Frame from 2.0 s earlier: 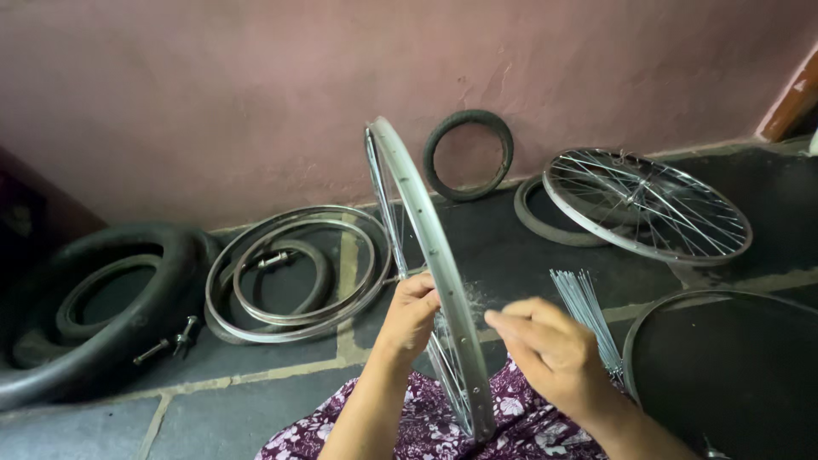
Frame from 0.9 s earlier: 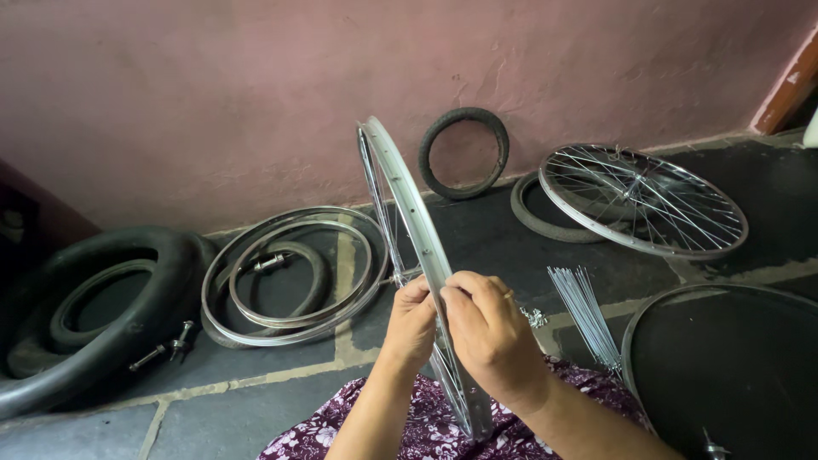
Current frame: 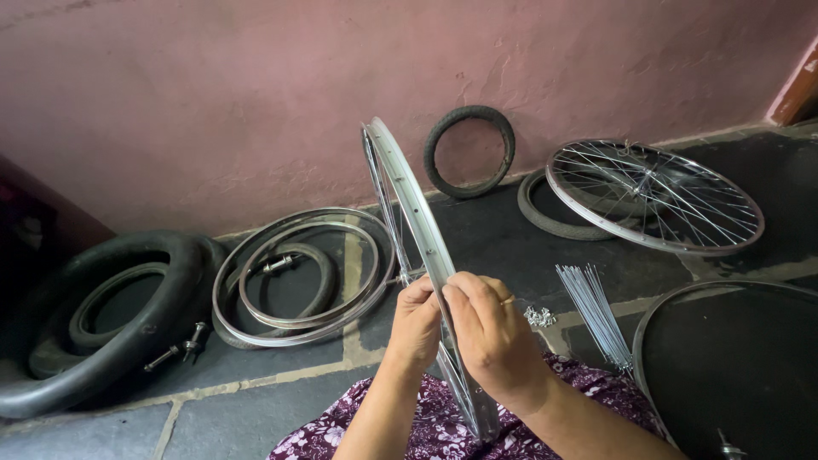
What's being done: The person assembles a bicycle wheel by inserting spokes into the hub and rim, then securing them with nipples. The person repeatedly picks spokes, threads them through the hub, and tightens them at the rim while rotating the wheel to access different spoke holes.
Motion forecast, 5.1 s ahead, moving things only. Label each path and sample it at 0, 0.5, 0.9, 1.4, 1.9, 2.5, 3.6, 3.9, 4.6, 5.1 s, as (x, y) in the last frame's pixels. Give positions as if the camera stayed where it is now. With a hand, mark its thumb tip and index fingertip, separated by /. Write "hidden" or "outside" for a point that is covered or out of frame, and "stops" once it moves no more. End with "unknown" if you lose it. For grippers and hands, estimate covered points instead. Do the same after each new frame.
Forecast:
partly laced silver bicycle wheel: (426, 275) (428, 274) (424, 275) (420, 272) (420, 274) (409, 277) (410, 279) (408, 279) (383, 263) (383, 271)
left hand: (445, 289)/(453, 288) (445, 287)/(455, 287) (441, 289)/(448, 279) (443, 290)/(446, 285) (434, 297)/(439, 292) (423, 295)/(432, 302) (421, 293)/(429, 303) (423, 296)/(430, 293) (394, 324)/(331, 275) (374, 358)/(347, 295)
right hand: (452, 302)/(450, 280) (451, 303)/(446, 282) (452, 316)/(442, 286) (455, 398)/(475, 362) (447, 408)/(462, 374) (440, 412)/(451, 380) (431, 405)/(441, 369) (430, 401)/(438, 365) (386, 440)/(391, 410) (396, 422)/(378, 419)

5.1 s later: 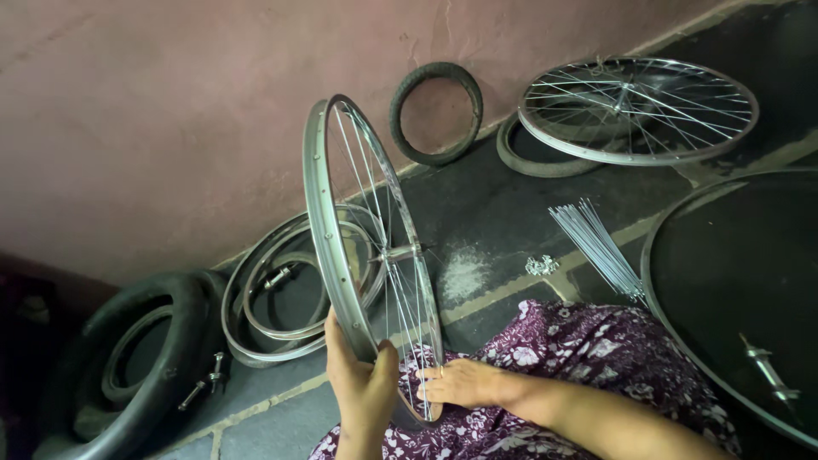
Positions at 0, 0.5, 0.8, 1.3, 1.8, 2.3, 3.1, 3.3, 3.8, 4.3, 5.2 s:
partly laced silver bicycle wheel: (377, 257) (364, 266) (349, 273) (333, 277) (343, 273) (347, 263) (323, 270) (324, 270) (329, 267) (358, 261) (364, 274)
thin metal spoke: hidden hidden hidden hidden hidden (539, 202) (452, 265) (475, 257) (462, 255) (422, 250) (354, 288)
left hand: (385, 345)/(342, 293) (363, 404)/(320, 355) (348, 422)/(303, 378) (327, 426)/(303, 396) (345, 425)/(300, 391) (336, 401)/(290, 343) (293, 420)/(240, 361) (298, 422)/(248, 364) (304, 422)/(255, 366) (368, 404)/(310, 356) (300, 294)/(306, 290)
right hand: (429, 395)/(412, 396) (462, 343)/(450, 334) (529, 272)/(520, 270) (595, 287)/(623, 276) (591, 282)/(607, 277) (537, 220)/(528, 212) (517, 263)/(494, 264) (523, 252)/(501, 257) (509, 249)/(493, 250) (438, 242)/(433, 240) (407, 272)/(411, 246)

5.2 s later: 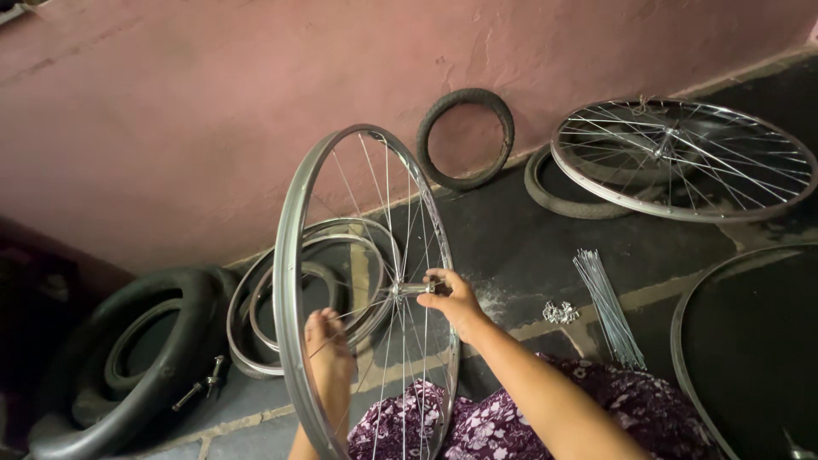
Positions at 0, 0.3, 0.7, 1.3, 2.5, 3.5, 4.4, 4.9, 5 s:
partly laced silver bicycle wheel: (373, 294) (370, 293) (367, 296) (367, 296) (353, 292) (330, 291) (376, 288) (388, 276) (391, 275)
thin metal spoke: (362, 308) (344, 311) (334, 294) (339, 290) (342, 343) (328, 367) hidden hidden hidden
left hand: (306, 307)/(313, 303) (294, 327)/(291, 317) (288, 296)/(286, 299) (309, 279)/(314, 281) (328, 426)/(299, 388) (285, 451)/(265, 399) (349, 371)/(328, 314) (396, 415)/(378, 371) (402, 413)/(391, 373)
right hand: (418, 298)/(425, 271) (415, 297)/(421, 273) (409, 297)/(415, 273) (409, 298)/(415, 273) (461, 291)/(464, 266) (577, 304)/(579, 314) (382, 311)/(375, 303) (410, 338)/(401, 333) (409, 340)/(402, 335)

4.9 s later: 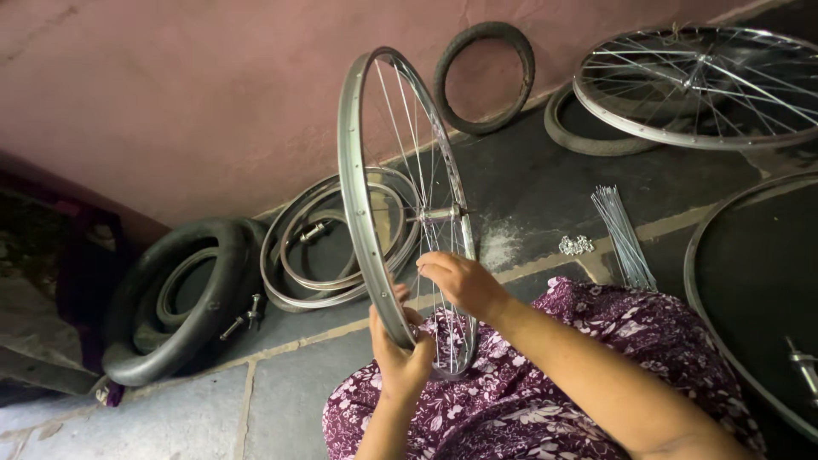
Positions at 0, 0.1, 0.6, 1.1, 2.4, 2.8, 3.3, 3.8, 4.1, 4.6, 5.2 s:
partly laced silver bicycle wheel: (409, 215) (412, 214) (436, 216) (453, 214) (445, 221) (443, 220) (441, 218) (439, 219) (437, 218) (440, 224) (445, 224)
left hand: (420, 339)/(402, 301) (426, 337)/(415, 303) (465, 256)/(453, 233) (460, 272)/(480, 247) (479, 258)/(482, 252) (482, 252)/(487, 250) (481, 254)/(486, 249) (473, 254)/(480, 247) (469, 258)/(476, 248) (477, 265)/(486, 258) (480, 262)/(493, 263)
right hand: (431, 273)/(423, 269) (430, 275)/(424, 271) (503, 279)/(497, 268) (501, 350)/(497, 349) (495, 257)/(497, 237) (480, 267)/(461, 240) (485, 264)/(480, 249) (481, 265)/(475, 251) (475, 280)/(468, 261) (482, 290)/(473, 273) (511, 330)/(520, 289)

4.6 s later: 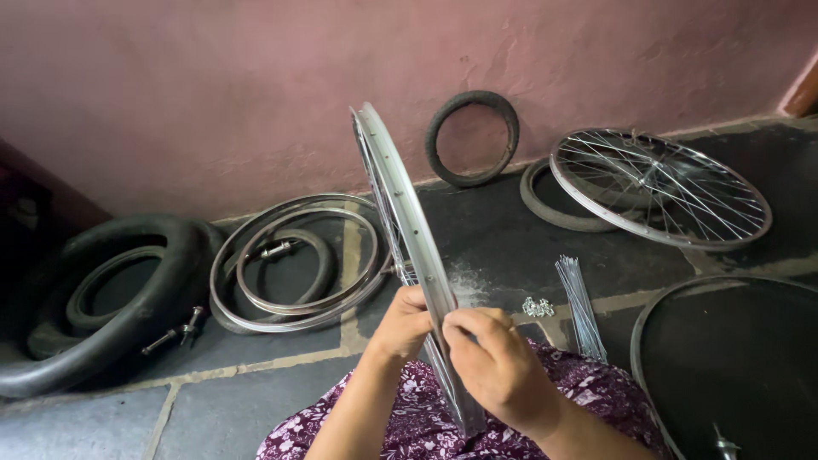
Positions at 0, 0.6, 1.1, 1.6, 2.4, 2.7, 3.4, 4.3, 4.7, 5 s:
partly laced silver bicycle wheel: (417, 268) (419, 268) (413, 269) (413, 268) (412, 267) (411, 269) (360, 266) (333, 260) (305, 277) (313, 278)
left hand: (444, 315)/(452, 309) (447, 313)/(458, 315) (440, 316)/(451, 322) (445, 322)/(454, 323) (451, 368)/(451, 363) (447, 362)/(454, 358) (343, 359)/(313, 298) (295, 366)/(257, 318) (262, 425)/(269, 393) (264, 430)/(241, 393)
right hand: (451, 342)/(445, 324) (467, 386)/(482, 345) (465, 392)/(473, 348) (465, 391)/(463, 348) (461, 374)/(437, 366) (462, 378)/(439, 362) (396, 395)/(390, 354) (583, 339)/(588, 344) (598, 327)/(608, 335) (599, 318)/(612, 326)

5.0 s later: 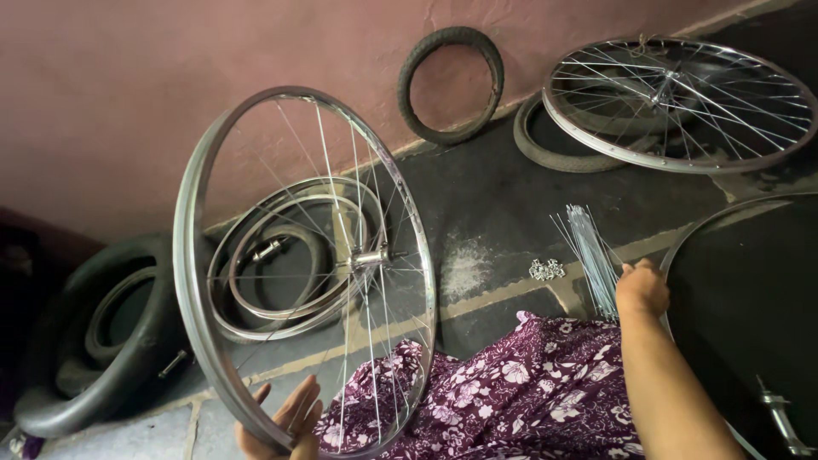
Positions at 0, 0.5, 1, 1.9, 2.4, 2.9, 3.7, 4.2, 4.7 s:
partly laced silver bicycle wheel: (313, 268) (337, 262) (310, 270) (296, 265) (294, 269) (317, 270) (363, 254) stops
thin metal spoke: (606, 249) (563, 201) (484, 248) (472, 258) (448, 263) (382, 263) (400, 249) (398, 251) (338, 237)
left hand: (294, 424)/(265, 393) (312, 431)/(271, 380) (268, 446)/(224, 391) (238, 445)/(195, 393) (237, 455)/(238, 404) (289, 447)/(296, 415) (297, 318)/(323, 302) (345, 232)/(349, 232) (270, 224)/(271, 223)
right hand: (624, 256)/(639, 263) (580, 236)/(584, 224) (561, 251)/(543, 249) (543, 253)/(528, 252) (517, 265)/(503, 263) (447, 275)/(436, 273) (440, 255)/(438, 250) (447, 259)/(444, 255) (440, 265)/(437, 258)

